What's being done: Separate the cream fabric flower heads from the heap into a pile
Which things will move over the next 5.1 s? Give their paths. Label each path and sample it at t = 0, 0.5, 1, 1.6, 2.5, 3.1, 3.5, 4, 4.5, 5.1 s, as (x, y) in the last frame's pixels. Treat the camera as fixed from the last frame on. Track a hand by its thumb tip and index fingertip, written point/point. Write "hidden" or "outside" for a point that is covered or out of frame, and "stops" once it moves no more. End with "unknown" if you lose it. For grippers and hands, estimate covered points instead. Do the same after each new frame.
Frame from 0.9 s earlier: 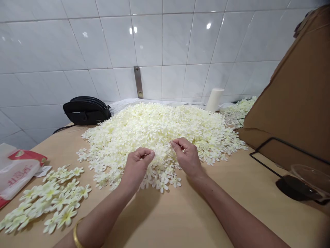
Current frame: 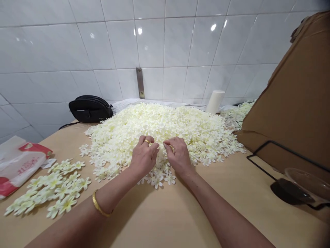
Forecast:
left hand: (156, 148)/(158, 149) (156, 151)/(158, 148) (156, 145)/(160, 144) (158, 145)/(160, 142) (157, 143)/(153, 154) (153, 147)/(153, 152) (150, 146)/(150, 147) (156, 151)/(153, 151) (155, 151)/(154, 152) (153, 149)/(153, 152)
right hand: (168, 145)/(163, 146) (167, 148)/(162, 146) (168, 143)/(163, 144) (162, 144)/(163, 147) (160, 145)/(159, 151) (166, 148)/(163, 147) (159, 164)/(158, 162) (162, 163)/(163, 164) (165, 166)/(165, 174) (169, 147)/(168, 152)

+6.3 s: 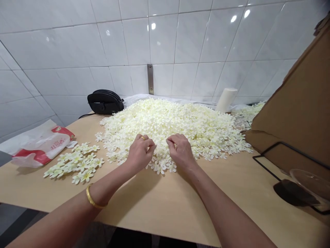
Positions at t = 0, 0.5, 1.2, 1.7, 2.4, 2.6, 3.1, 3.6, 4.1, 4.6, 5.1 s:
left hand: (154, 145)/(154, 151) (152, 137)/(152, 141) (155, 158)/(155, 157) (155, 170)/(157, 177) (149, 140)/(149, 139) (141, 158)/(141, 160) (86, 176)/(89, 170) (97, 167)/(99, 165) (147, 199)/(152, 207) (145, 211)/(159, 201) (151, 219)/(158, 199)
right hand: (170, 142)/(166, 145) (163, 146)/(162, 142) (169, 141)/(166, 141) (170, 141)/(167, 142) (169, 142)/(167, 143) (166, 143)/(163, 144) (137, 179)/(135, 177) (147, 161)/(144, 158) (158, 159)/(155, 158) (169, 210)/(156, 194) (156, 214)/(152, 201)

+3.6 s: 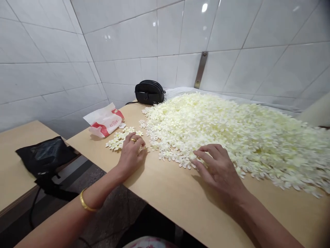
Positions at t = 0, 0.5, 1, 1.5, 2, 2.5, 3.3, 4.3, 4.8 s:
cream fabric flower head: hidden (207, 198) (208, 202) (206, 196) (209, 198) (209, 197) (210, 196) (229, 198) (230, 197)
left hand: (145, 150)/(146, 149) (197, 202)/(203, 213) (197, 215)/(219, 214) (200, 225)/(213, 208) (191, 212)/(213, 202) (200, 213)/(212, 203) (207, 195)/(206, 198) (231, 201)/(236, 205) (230, 200)/(224, 199)
right hand: (198, 161)/(194, 156) (216, 163)/(210, 161) (227, 228)/(209, 201) (208, 222)/(199, 205) (223, 230)/(208, 198) (215, 224)/(202, 201) (223, 211)/(212, 192) (235, 199)/(229, 200) (232, 204)/(228, 200)

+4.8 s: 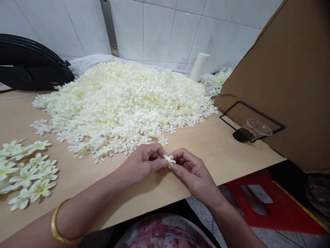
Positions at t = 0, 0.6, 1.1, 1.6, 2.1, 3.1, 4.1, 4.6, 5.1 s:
cream fabric flower head: (169, 160) (166, 150) (164, 151) (161, 148) (164, 146) (163, 152) (162, 148) (161, 149) (158, 148)
left hand: (170, 162)/(167, 164) (162, 149)/(163, 152) (164, 150)/(163, 156) (161, 143)/(161, 153) (162, 141)/(160, 156) (165, 148)/(167, 159) (161, 150)/(163, 155) (161, 151)/(159, 153) (160, 148)/(156, 147)
right hand: (172, 165)/(169, 163) (168, 153)/(168, 151) (167, 150)/(165, 151) (169, 151)/(164, 139) (168, 150)/(168, 161) (163, 153)/(161, 155) (162, 151)/(161, 149) (162, 152)/(159, 150) (164, 154)/(157, 144)

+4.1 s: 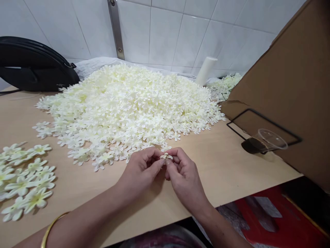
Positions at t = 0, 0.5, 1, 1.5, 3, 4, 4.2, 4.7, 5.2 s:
cream fabric flower head: (166, 158) (165, 159) (163, 158) (175, 155) (148, 137) (148, 139) (148, 138) (150, 143) (162, 139)
left hand: (166, 161)/(167, 167) (165, 162)/(163, 164) (164, 159)/(160, 158) (163, 154)/(160, 155) (148, 135)/(150, 147) (145, 132)/(158, 143) (146, 135)/(154, 139) (149, 140)/(152, 142) (147, 134)/(159, 149)
right hand: (166, 161)/(165, 159) (166, 163)/(163, 160) (169, 166)/(161, 154) (175, 159)/(170, 157) (147, 143)/(143, 133) (149, 142)/(143, 138) (149, 144)/(141, 129) (145, 146)/(138, 134) (154, 136)/(162, 149)

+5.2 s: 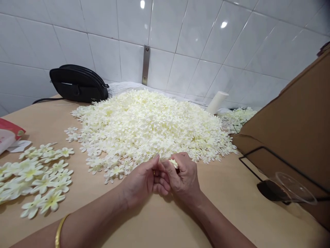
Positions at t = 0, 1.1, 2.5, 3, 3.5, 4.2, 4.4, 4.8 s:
cream fabric flower head: (174, 163) (167, 161) (163, 163) (160, 161) (163, 160) (161, 161) (161, 162) (158, 162)
left hand: (160, 155)/(170, 174) (161, 157)/(167, 163) (163, 161)/(162, 164) (162, 161)/(162, 167) (166, 167)/(168, 161) (164, 163)/(159, 169) (164, 163)/(160, 166) (164, 162)/(159, 164)
right hand: (167, 160)/(173, 174) (165, 161)/(161, 163) (169, 156)/(169, 165) (166, 165)/(164, 164) (167, 159)/(171, 165) (166, 160)/(163, 163) (166, 160)/(162, 164) (166, 168)/(156, 163)

